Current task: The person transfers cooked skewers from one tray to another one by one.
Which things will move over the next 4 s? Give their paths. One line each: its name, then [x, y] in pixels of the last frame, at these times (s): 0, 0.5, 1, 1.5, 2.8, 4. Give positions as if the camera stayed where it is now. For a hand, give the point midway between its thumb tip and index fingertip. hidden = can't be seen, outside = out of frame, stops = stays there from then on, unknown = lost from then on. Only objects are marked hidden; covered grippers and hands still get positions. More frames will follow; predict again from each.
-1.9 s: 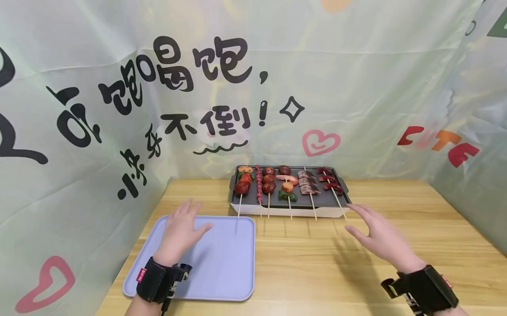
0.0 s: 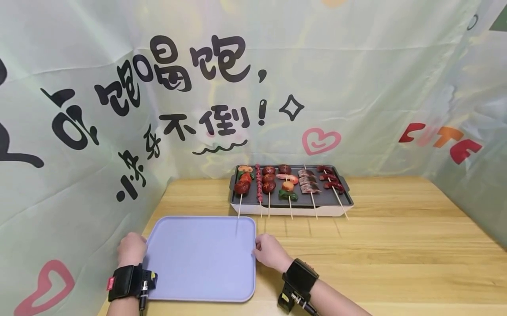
lavender plastic tray: [198, 257] [200, 257] [212, 259] [238, 259] [285, 261] [297, 262]
right hand: [260, 254] [262, 253] [275, 254] [299, 252] [346, 256] [358, 256]

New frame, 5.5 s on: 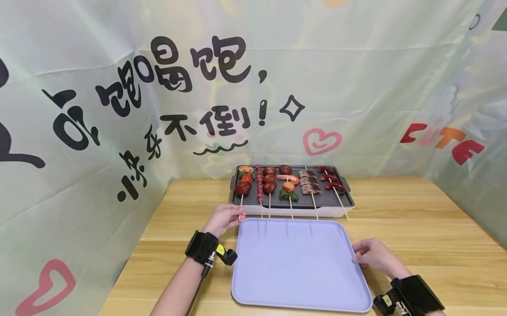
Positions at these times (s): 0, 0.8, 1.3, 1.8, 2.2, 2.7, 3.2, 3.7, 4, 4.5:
mixed mushroom and pepper skewer: [245, 182] [245, 182] [246, 185] [240, 194] [240, 208] [243, 232] [247, 244] [249, 247] stops
left hand: [248, 211] [249, 211] [246, 217] [245, 232] [248, 253] [253, 285] [258, 297] [259, 298] [257, 300] [251, 303]

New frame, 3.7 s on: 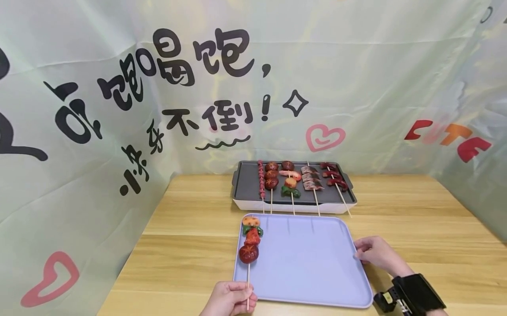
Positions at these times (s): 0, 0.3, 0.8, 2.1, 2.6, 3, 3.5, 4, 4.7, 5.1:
thin skewer of small red meat pieces: [261, 183] [261, 183] [261, 183] [261, 183] [261, 183] [261, 183] [262, 183] [262, 183] [260, 186] [258, 193]
left hand: [260, 293] [258, 295] [252, 298] [249, 232] [259, 197] [266, 202] [269, 203] [269, 203] [267, 210] [264, 223]

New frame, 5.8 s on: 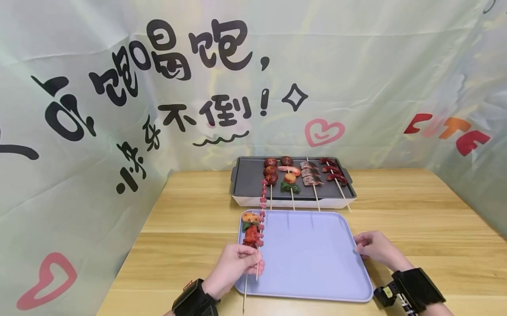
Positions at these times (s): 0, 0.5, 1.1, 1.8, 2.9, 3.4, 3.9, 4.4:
thin skewer of small red meat pieces: [262, 219] [264, 238] [268, 246] stops
left hand: [266, 259] [270, 279] [274, 288] [274, 290] [271, 294] [271, 290] [276, 228] [272, 200]

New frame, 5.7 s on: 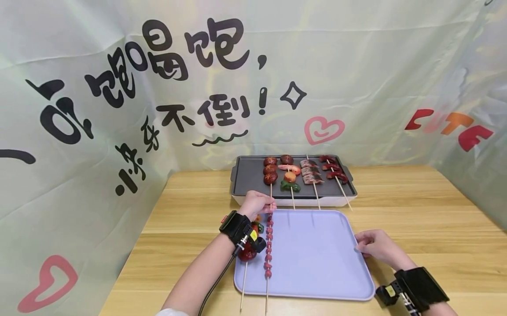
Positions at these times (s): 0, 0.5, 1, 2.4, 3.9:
three-mushroom skewer: [270, 172] [269, 170] [272, 172] [280, 217] [283, 230]
left hand: [278, 201] [278, 202] [281, 207] [285, 269] [292, 279]

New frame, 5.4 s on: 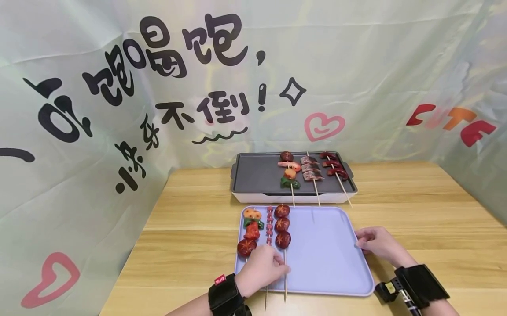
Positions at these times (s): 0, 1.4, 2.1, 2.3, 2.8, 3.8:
left hand: [291, 272] [245, 234] stops
right hand: [363, 242] [363, 242] [354, 219] [339, 208] [310, 198] [297, 200]

